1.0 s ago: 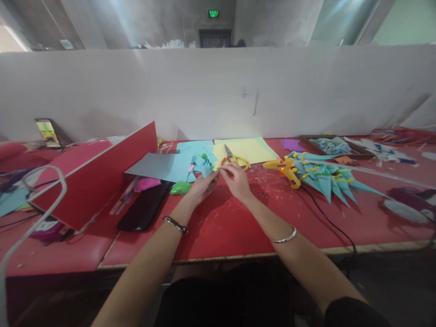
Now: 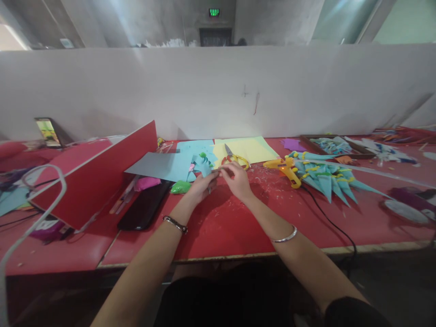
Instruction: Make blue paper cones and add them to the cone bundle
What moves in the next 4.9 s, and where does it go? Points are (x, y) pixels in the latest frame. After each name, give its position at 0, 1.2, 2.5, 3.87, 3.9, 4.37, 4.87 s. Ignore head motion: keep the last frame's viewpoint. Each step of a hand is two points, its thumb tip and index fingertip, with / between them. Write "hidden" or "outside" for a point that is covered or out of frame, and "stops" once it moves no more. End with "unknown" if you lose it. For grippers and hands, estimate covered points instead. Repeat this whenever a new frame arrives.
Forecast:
blue paper cone with green decoration: (206, 167) (217, 175) stops
left hand: (222, 172)/(221, 172) (231, 185)/(227, 185) (225, 180)/(222, 186) stops
right hand: (222, 170)/(218, 170) (222, 167)/(220, 171) (222, 167)/(220, 169) (226, 165)/(224, 161) (226, 165)/(224, 161) (224, 167)/(222, 163) (224, 168)/(219, 165)

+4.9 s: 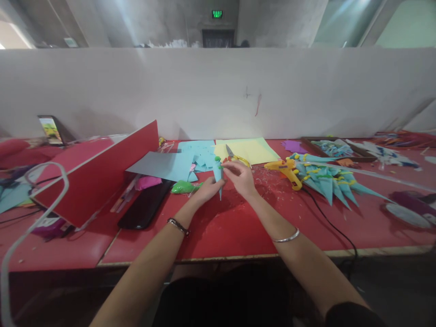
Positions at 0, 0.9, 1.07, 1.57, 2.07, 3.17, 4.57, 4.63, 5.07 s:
blue paper cone with green decoration: (219, 173) (218, 173) (218, 173) (218, 173) (203, 167) (219, 168) (222, 168) stops
right hand: (225, 169)/(221, 166) (223, 169)/(222, 167) (223, 170)/(221, 168) (223, 169)/(221, 169) (221, 175)/(218, 172) (234, 161)/(233, 160) (229, 163)/(227, 161) (230, 163)/(227, 161) (233, 162)/(229, 157)

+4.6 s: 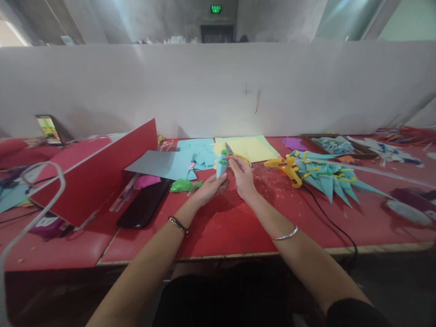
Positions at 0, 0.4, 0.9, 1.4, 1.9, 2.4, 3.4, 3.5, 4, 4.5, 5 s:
bag of green clay: (181, 185) (181, 185) (181, 185) (193, 185) (203, 182) (200, 186) (193, 196) (190, 192) (183, 190) stops
left hand: (228, 173)/(221, 186) (228, 173)/(223, 186) (231, 179)/(229, 185) (197, 193)/(199, 179) (209, 183)/(210, 184) unknown
right hand: (229, 161)/(226, 159) (232, 159)/(228, 155) (228, 162)/(230, 155) (224, 172)/(228, 166) (222, 172)/(220, 166) (216, 176)/(214, 176) (230, 164)/(227, 162) (229, 165)/(226, 164) (227, 165)/(226, 166) (233, 166)/(228, 165) (231, 175)/(226, 166)

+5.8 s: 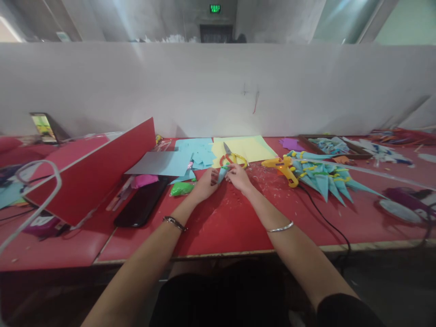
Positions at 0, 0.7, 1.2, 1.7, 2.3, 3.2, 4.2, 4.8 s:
blue paper cone with green decoration: (223, 173) (215, 166) (217, 165) (218, 165) (217, 166) (218, 164) (223, 178) (220, 177)
bag of green clay: (181, 189) (181, 189) (181, 189) (181, 189) (181, 189) (181, 189) (192, 186) (194, 176)
left hand: (218, 185)/(219, 175) (221, 172)/(218, 176) (221, 168)/(218, 180) (221, 169)/(219, 181) (221, 170)/(218, 178) (221, 170)/(219, 179) (200, 196)/(203, 182) (209, 172)/(207, 159)
right hand: (229, 173)/(226, 167) (227, 161)/(226, 165) (227, 163)/(223, 159) (226, 164)/(219, 160) (223, 165)/(220, 164) (221, 165)/(226, 161) (221, 172)/(229, 164) (218, 171)/(217, 162)

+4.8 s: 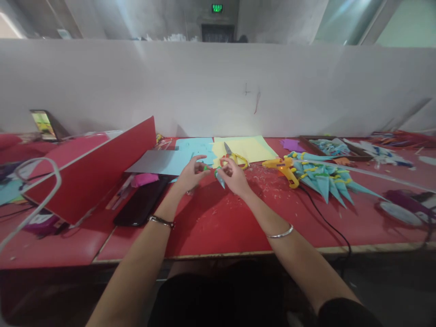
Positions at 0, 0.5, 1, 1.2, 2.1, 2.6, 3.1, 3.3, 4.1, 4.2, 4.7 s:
bag of green clay: (195, 175) (179, 182) (177, 186) (178, 187) (181, 181) (178, 188) stops
left hand: (210, 172)/(208, 159) (213, 168)/(214, 164) (213, 170)/(213, 172) (213, 168)/(215, 173) (201, 161)/(202, 164) (224, 181)/(215, 186) (224, 184)/(217, 184) (223, 182)/(218, 179) (226, 176)/(222, 187) (226, 174)/(224, 184) (226, 174)/(226, 177)
right hand: (219, 171)/(218, 162) (214, 174)/(208, 170) (214, 173)/(214, 172) (216, 173)/(214, 171) (222, 165)/(219, 165) (224, 165)/(225, 167) (223, 169)/(221, 171) (225, 166)/(222, 168) (225, 164)/(222, 167) (225, 162)/(222, 165) (229, 161)/(227, 159)

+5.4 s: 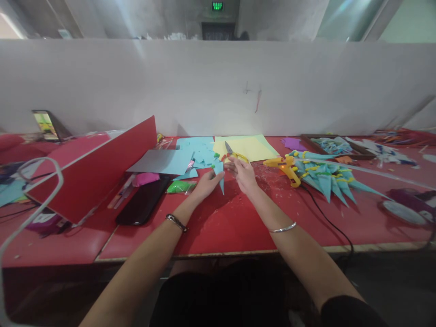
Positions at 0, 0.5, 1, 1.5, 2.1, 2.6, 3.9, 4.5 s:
blue paper cone with green decoration: (219, 169) (220, 169) (220, 169) (218, 170) (219, 169) (220, 167) (219, 166) (207, 162)
left hand: (227, 172)/(227, 174) (229, 174)/(227, 178) (229, 175)/(227, 178) (229, 176)/(223, 183) (229, 177)/(228, 177) (227, 178)/(226, 176) (226, 178)/(225, 179) (218, 168)/(220, 169)
right hand: (233, 158)/(229, 160) (233, 158)/(229, 161) (231, 160)/(233, 160) (221, 167)/(221, 165) (222, 166)/(220, 165) (222, 165)/(224, 161) (218, 168)/(219, 161) (219, 175)/(214, 171)

